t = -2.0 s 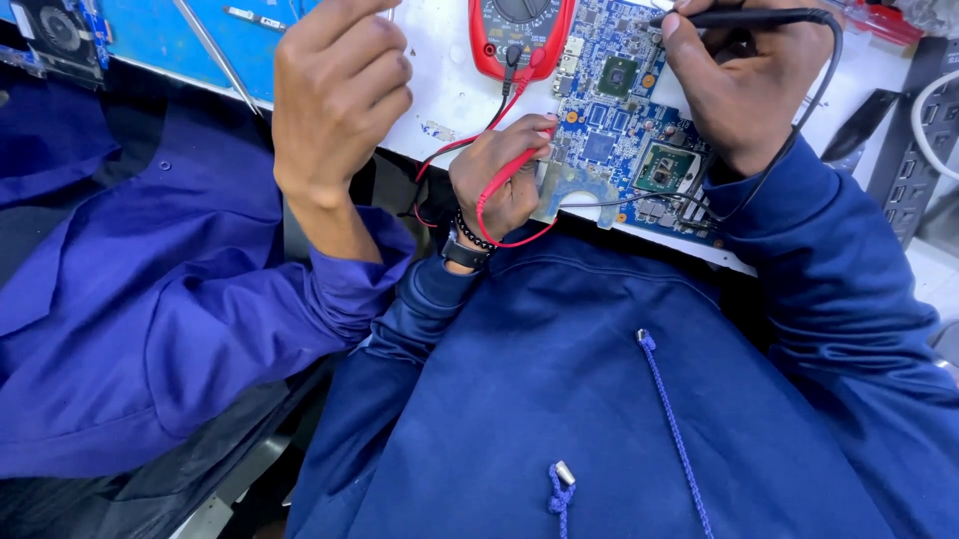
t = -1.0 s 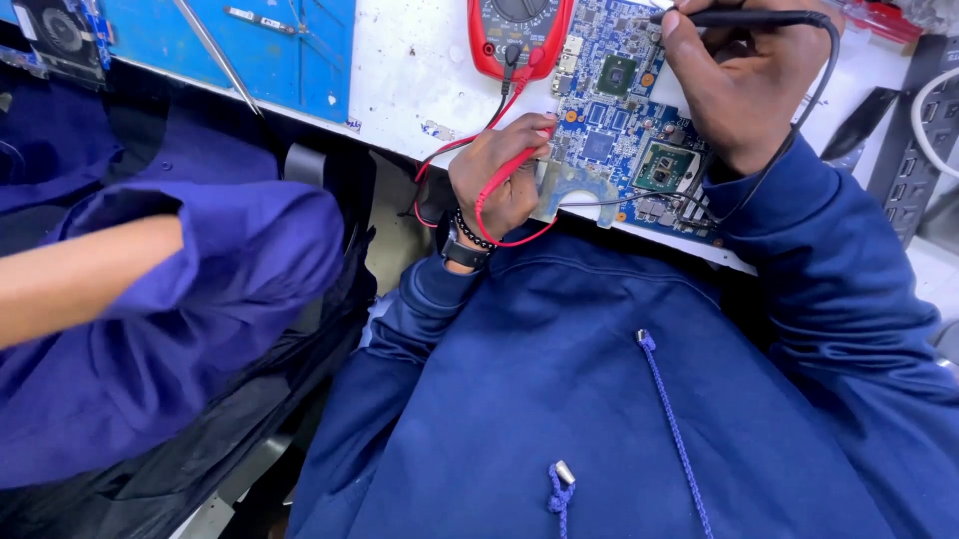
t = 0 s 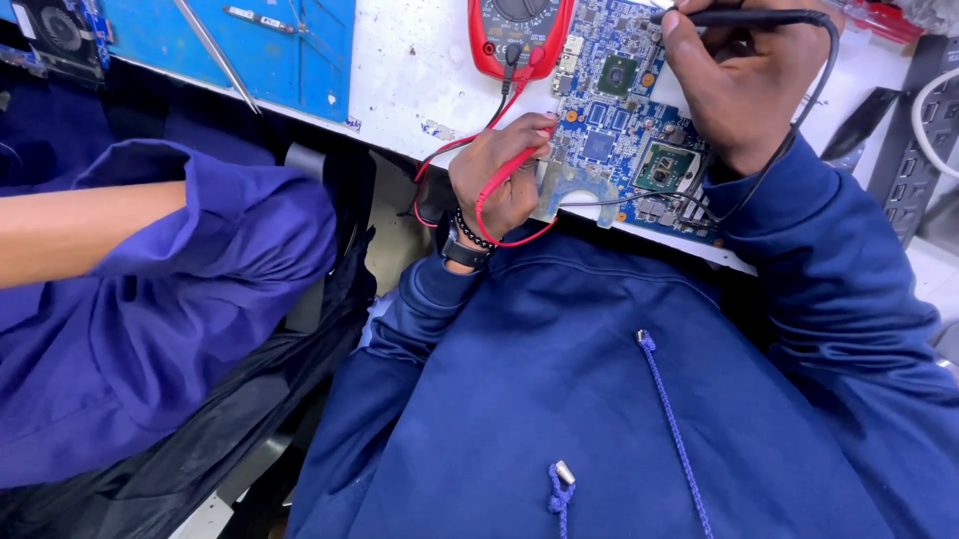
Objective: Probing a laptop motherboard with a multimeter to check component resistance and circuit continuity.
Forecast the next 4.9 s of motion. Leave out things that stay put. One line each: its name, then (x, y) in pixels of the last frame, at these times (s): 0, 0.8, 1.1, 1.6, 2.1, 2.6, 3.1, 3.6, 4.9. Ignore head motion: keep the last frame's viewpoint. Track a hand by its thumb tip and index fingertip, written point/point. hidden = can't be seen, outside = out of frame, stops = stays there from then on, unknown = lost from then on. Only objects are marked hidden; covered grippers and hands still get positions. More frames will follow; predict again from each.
right hand: (671, 8)/(690, 8) (678, 7)/(691, 15) (677, 9)/(691, 11) (677, 4)/(687, 19) (672, 9)/(687, 17) (687, 9)/(703, 30) (684, 6)/(702, 33) (681, 7)/(698, 30) (686, 6)/(713, 21)

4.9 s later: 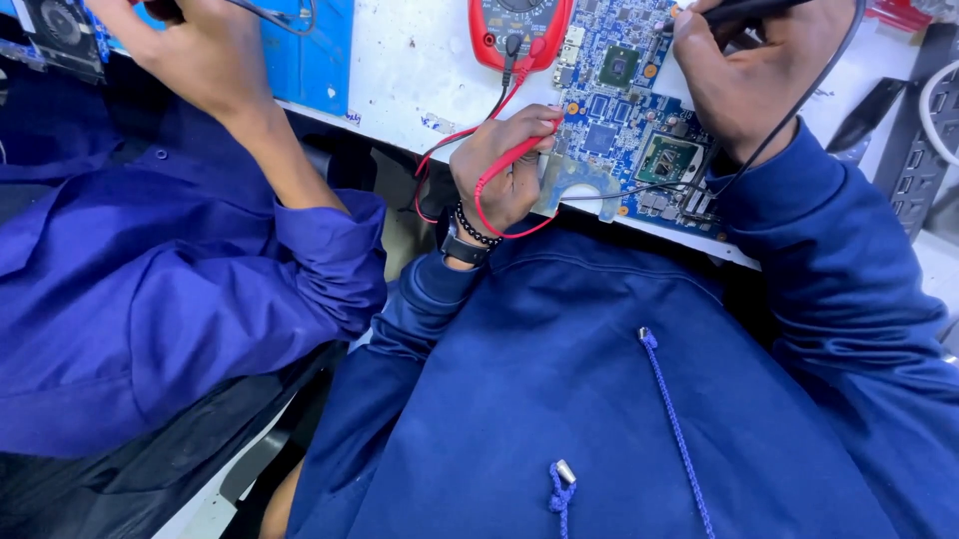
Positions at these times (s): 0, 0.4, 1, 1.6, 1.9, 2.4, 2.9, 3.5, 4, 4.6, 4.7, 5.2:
right hand: outside/(716, 12) outside/(715, 12) outside/(694, 8) outside/(695, 17) outside/(693, 13) outside/(694, 17) (676, 0)/(691, 11) outside/(696, 19) outside/(698, 13) outside/(694, 8) outside/(695, 11) outside/(695, 2)

